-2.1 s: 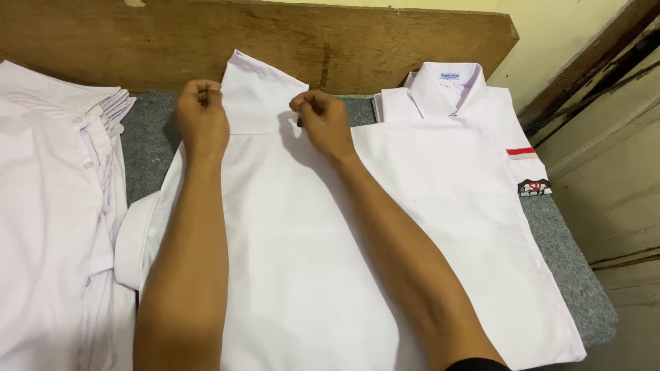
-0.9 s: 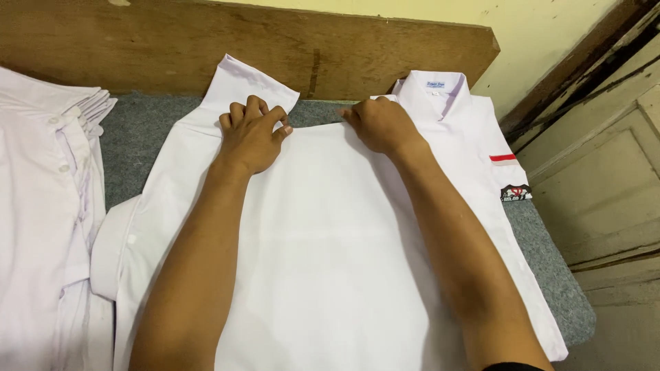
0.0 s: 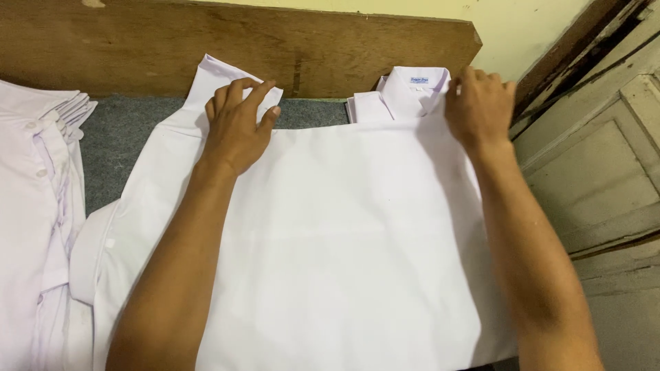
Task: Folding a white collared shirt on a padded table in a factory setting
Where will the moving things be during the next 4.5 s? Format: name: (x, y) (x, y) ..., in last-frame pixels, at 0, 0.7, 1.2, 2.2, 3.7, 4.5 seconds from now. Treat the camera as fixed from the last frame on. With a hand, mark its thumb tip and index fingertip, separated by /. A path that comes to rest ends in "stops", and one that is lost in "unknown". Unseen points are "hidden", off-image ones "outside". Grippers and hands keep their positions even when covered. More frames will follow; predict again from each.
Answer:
white short-sleeved collared shirt: (304, 237) (308, 234) (316, 236) (305, 234) (318, 249) (321, 250)
left hand: (278, 113)/(275, 88) (227, 139)/(196, 116) (268, 131)/(238, 100) (222, 149)/(195, 132) (314, 314)/(296, 271) (195, 332)/(178, 287)
right hand: (447, 92)/(453, 91) (356, 148)/(369, 126) (358, 149)/(370, 127) (421, 143)/(428, 125) (328, 305)/(334, 259) (458, 295)/(475, 256)

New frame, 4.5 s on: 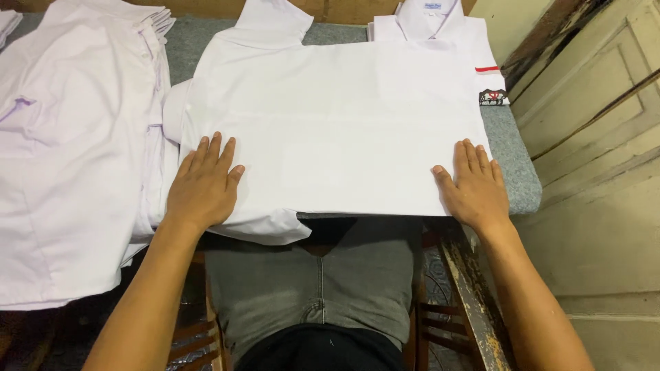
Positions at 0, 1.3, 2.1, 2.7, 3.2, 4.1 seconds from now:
left hand: (240, 165)/(229, 143) (217, 182)/(200, 156) (317, 219)/(324, 188) (346, 216)/(353, 190) (327, 214)/(335, 196) (330, 206)/(339, 198)
right hand: (435, 166)/(458, 147) (437, 179)/(454, 156) (381, 216)/(384, 178) (363, 213)/(350, 181) (457, 211)/(443, 187) (491, 208)/(482, 194)

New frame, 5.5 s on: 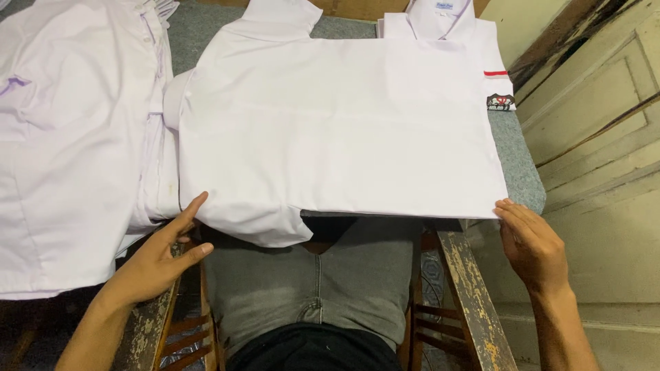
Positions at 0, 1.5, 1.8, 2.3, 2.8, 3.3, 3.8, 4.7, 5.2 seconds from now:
left hand: (209, 245)/(204, 192) (195, 115)/(178, 78) (213, 101)/(202, 78) (230, 109)/(213, 96) (261, 129)/(258, 98) (322, 191)/(315, 155) (254, 190)/(221, 153) (253, 193)/(229, 150) (191, 154)/(179, 146)
right hand: (504, 217)/(496, 210) (499, 144)/(489, 137) (492, 139)/(484, 132) (484, 142)/(482, 134) (468, 133)/(467, 125) (326, 193)/(333, 161) (408, 185)/(423, 161) (463, 161)/(475, 137) (491, 143)/(495, 157)

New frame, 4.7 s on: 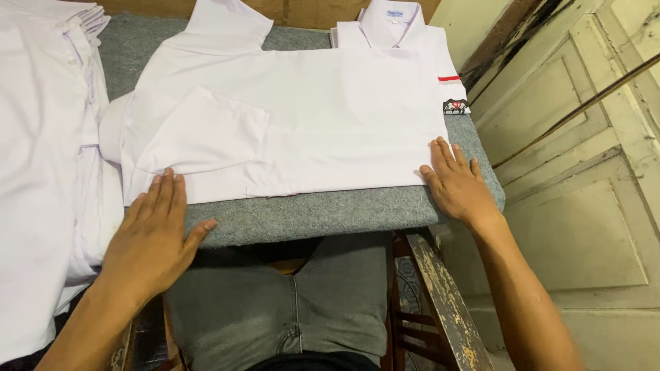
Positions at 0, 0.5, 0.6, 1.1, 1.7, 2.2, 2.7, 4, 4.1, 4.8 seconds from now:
left hand: (210, 222)/(180, 178) (134, 188)/(119, 179) (136, 187)/(121, 182) (132, 189)/(123, 196) (240, 207)/(227, 163) (268, 222)/(251, 171) (269, 221)/(252, 171) (269, 221)/(253, 172) (268, 220)/(253, 172) (268, 154)/(254, 120)
right hand: (424, 167)/(434, 141) (449, 147)/(454, 160) (450, 150)/(460, 170) (453, 152)/(459, 165) (383, 172)/(390, 146) (420, 176)/(428, 164) (439, 148)/(439, 151) (357, 182)/(362, 149) (385, 174)/(394, 145) (424, 167)/(438, 142)

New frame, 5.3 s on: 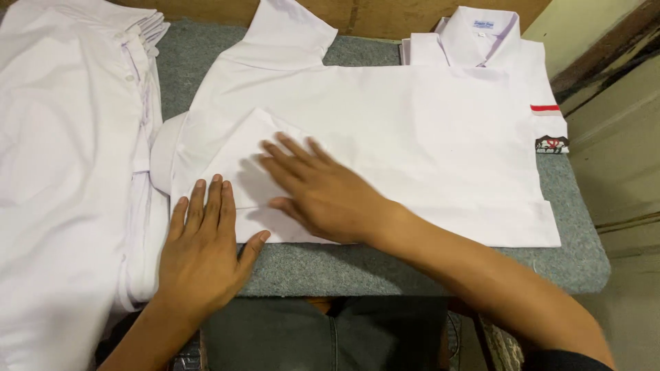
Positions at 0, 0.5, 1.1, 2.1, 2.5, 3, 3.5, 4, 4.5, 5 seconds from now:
white short-sleeved collared shirt: (356, 157) (357, 155) (355, 153) (355, 154) (345, 157) (339, 161) (338, 157) stops
left hand: (265, 235)/(227, 184) (267, 234)/(217, 182) (296, 279)/(259, 212) (270, 215)/(249, 159) (263, 215)/(244, 160) (366, 208)/(358, 190) (380, 201)/(389, 175) (396, 213)/(406, 176) (365, 194)/(375, 148) (335, 172)/(328, 129)
right hand: (275, 206)/(264, 156) (254, 156)/(247, 118) (242, 195)/(217, 164) (308, 197)/(301, 153) (444, 176)/(442, 144) (429, 195)/(452, 199) (490, 179)/(508, 163) (475, 197)/(488, 159) (495, 196)/(509, 161) (495, 197)/(507, 164)

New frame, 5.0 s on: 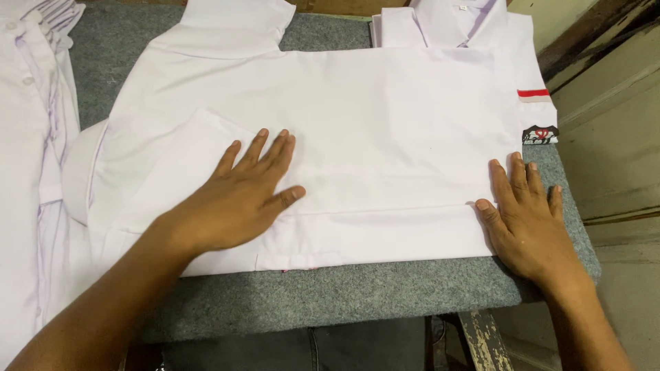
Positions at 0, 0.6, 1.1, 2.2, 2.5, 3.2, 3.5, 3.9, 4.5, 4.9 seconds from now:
white short-sleeved collared shirt: (307, 160) (319, 160) (317, 162) (314, 171) (315, 176) (315, 180) (317, 182) (314, 184) (324, 181) (319, 182)
left hand: (299, 187)/(289, 133) (153, 21)/(143, 2) (132, 39)/(161, 31) (116, 78)/(119, 71) (127, 149)/(130, 134) (128, 116)/(129, 106) (177, 45)/(149, 20) (166, 60)/(169, 38) (94, 96)/(99, 83) (129, 75)/(132, 100)
right hand: (481, 203)/(494, 161) (506, 49)/(505, 34) (488, 56)/(484, 50) (524, 115)/(511, 100) (519, 134)/(506, 121) (518, 146)/(505, 130) (546, 128)/(541, 101) (543, 162)/(549, 133) (544, 111)/(542, 101) (505, 89)/(511, 110)

